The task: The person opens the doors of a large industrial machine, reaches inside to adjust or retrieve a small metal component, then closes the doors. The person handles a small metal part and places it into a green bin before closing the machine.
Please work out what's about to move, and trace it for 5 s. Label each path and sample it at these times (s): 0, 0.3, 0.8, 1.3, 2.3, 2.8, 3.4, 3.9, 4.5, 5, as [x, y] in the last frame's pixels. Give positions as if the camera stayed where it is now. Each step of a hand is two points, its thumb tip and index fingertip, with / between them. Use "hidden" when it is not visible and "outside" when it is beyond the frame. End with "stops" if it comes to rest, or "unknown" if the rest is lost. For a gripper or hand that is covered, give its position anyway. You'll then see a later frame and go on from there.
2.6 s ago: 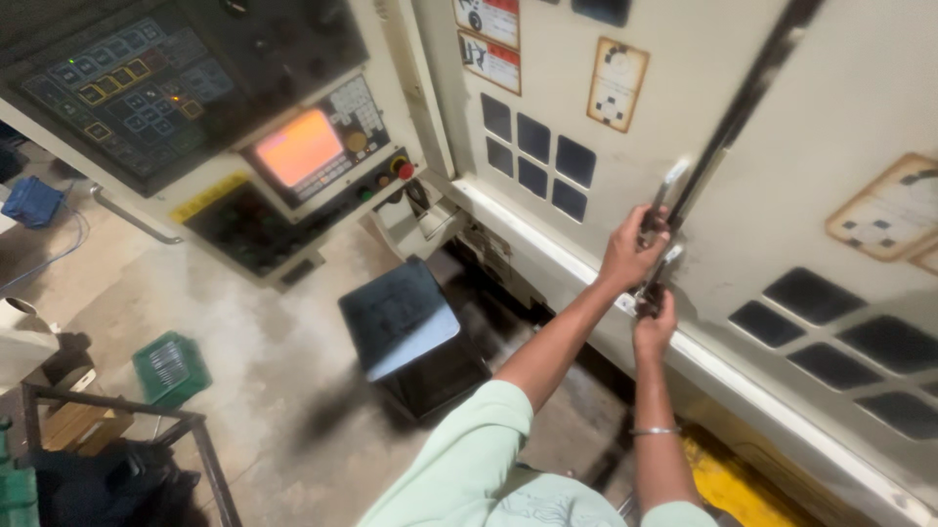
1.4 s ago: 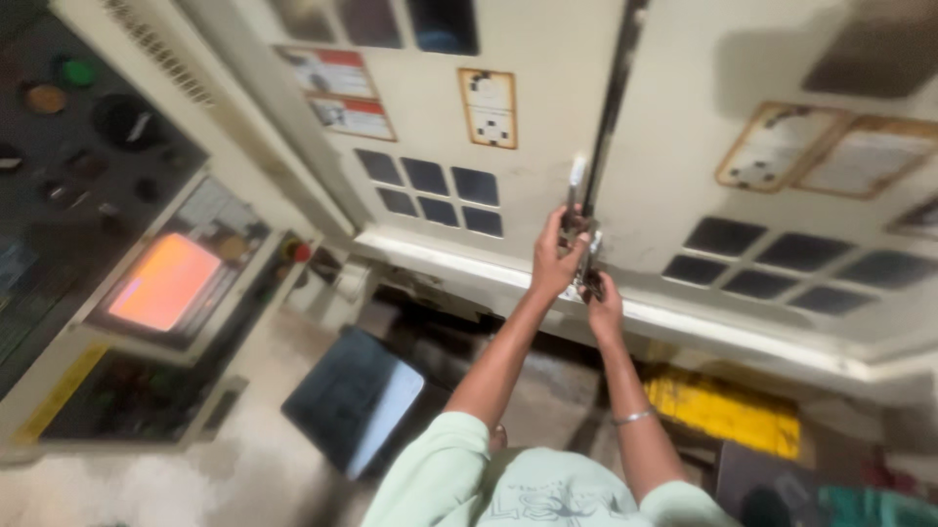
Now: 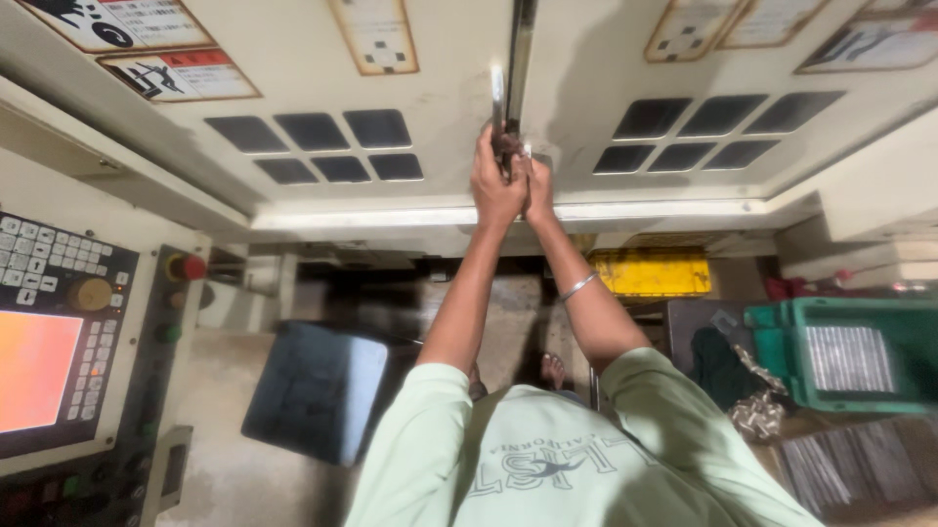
cream sliding door with one orange label: [315, 51] [316, 55] [314, 55] [305, 55] [302, 39] [307, 38] [305, 40] [299, 40] [290, 31] [285, 26]
cream sliding door with two orange labels: [740, 37] [736, 43] [735, 44] [729, 37] [742, 6] outside [757, 3] stops
right hand: [518, 151]/[503, 158] [517, 154]/[503, 155] [514, 157]/[505, 163] [514, 156]/[502, 145] [514, 153]/[506, 165] [514, 160]/[508, 155] [528, 159]/[511, 151] [534, 159]/[501, 154] [514, 174]/[510, 161] [506, 176]/[510, 157]

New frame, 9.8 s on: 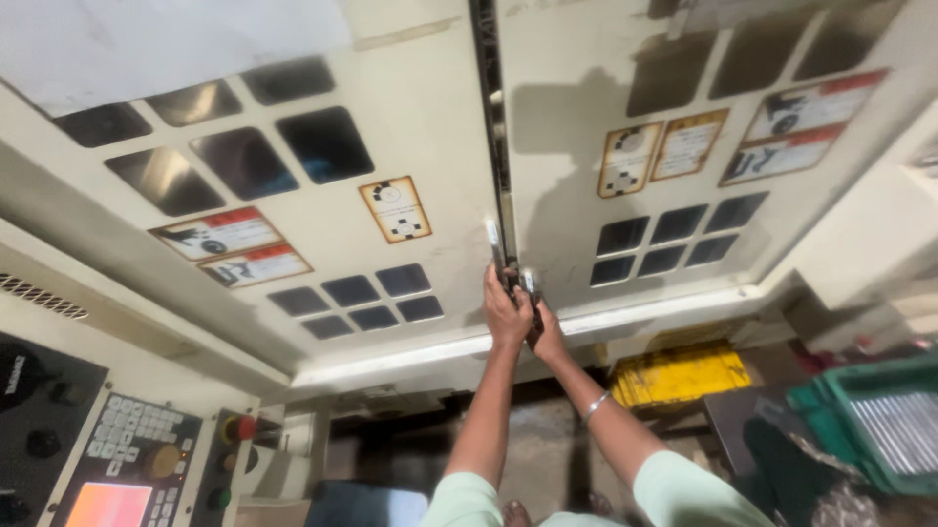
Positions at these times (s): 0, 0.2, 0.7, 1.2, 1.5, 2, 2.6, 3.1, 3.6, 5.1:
cream sliding door with one orange label: [331, 227] [337, 229] [353, 214] [312, 243] stops
cream sliding door with two orange labels: [674, 149] [680, 156] [621, 198] stops
short steel rod: hidden hidden hidden hidden hidden hidden hidden hidden outside [543, 412]
short steel rod: hidden hidden hidden hidden hidden hidden hidden hidden outside [645, 423]
left hand: [516, 289]/[493, 261] [521, 293]/[496, 266] [541, 296]/[520, 267] [662, 345]/[642, 318] [796, 492]/[803, 476] outside outside outside outside/[846, 526] [537, 390]/[552, 384]
right hand: [520, 316]/[525, 294] [525, 319]/[527, 297] [667, 426]/[656, 415] outside outside outside outside/[901, 521] outside/[869, 519] outside [649, 412]/[640, 404]

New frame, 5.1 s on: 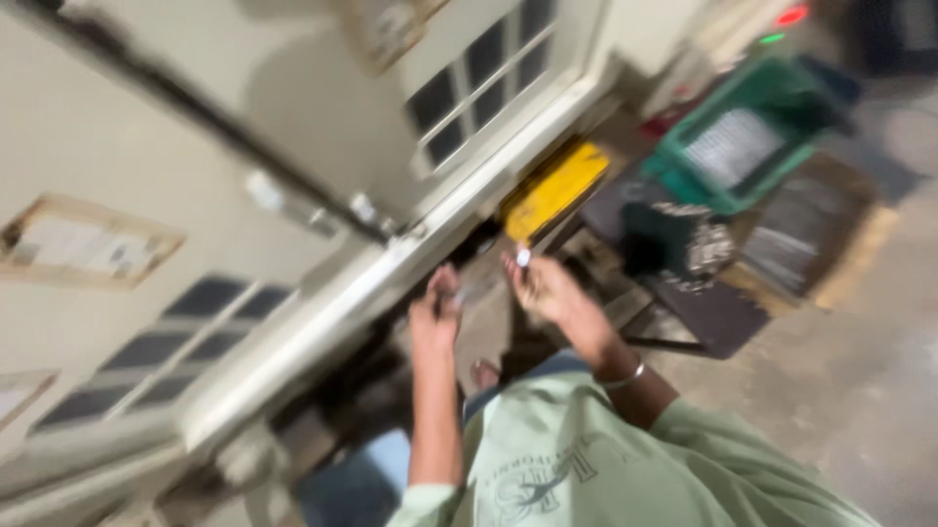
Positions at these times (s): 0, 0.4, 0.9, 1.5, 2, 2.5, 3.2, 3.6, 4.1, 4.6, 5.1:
cream sliding door with one orange label: [66, 293] [66, 293] [66, 293] [31, 328] [32, 313] [36, 318] [38, 317] [37, 318] [38, 320] stops
cream sliding door with two orange labels: [396, 29] [396, 29] [396, 29] outside outside outside outside outside outside outside outside
short steel rod: [443, 300] [415, 277] [331, 309] [317, 249] [318, 239] [320, 240] [315, 240] [307, 242] stops
short steel rod: [523, 263] [454, 252] [400, 260] [361, 248] hidden hidden hidden hidden hidden hidden hidden
left hand: [428, 284]/[438, 271] [392, 268]/[396, 262] [293, 292]/[280, 282] [308, 229]/[296, 223] [312, 225]/[297, 221] stops
right hand: [522, 253]/[513, 250] [457, 234]/[438, 245] [390, 263]/[398, 213] [355, 275]/[329, 239] [356, 260]/[336, 242] [351, 256]/[339, 250] [356, 260]/[346, 252] stops

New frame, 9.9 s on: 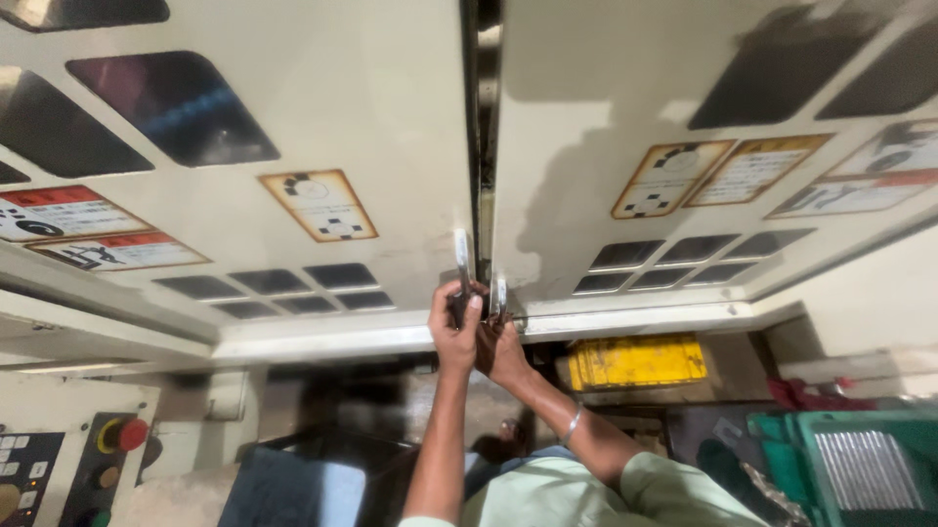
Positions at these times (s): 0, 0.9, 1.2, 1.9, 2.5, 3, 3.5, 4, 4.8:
cream sliding door with one orange label: [237, 212] [239, 207] [238, 216] [187, 255] [139, 319] [142, 429] [142, 526] outside outside
cream sliding door with two orange labels: [736, 173] [735, 170] [739, 172] [856, 200] [883, 272] [859, 348] hidden hidden hidden
short steel rod: [457, 306] [458, 305] [459, 298] [417, 320] [280, 382] [194, 471] outside outside outside
left hand: [478, 297]/[469, 285] [478, 293]/[470, 280] [484, 293]/[478, 281] [443, 313]/[436, 311] [265, 356]/[249, 359] [122, 477]/[138, 450] outside outside outside
right hand: [471, 337]/[465, 324] [469, 337]/[466, 310] [477, 342]/[473, 310] [539, 351]/[553, 309] [696, 335]/[746, 305] [763, 377]/[820, 357] [539, 526]/[523, 505] [596, 411]/[588, 400] [603, 406]/[619, 406]

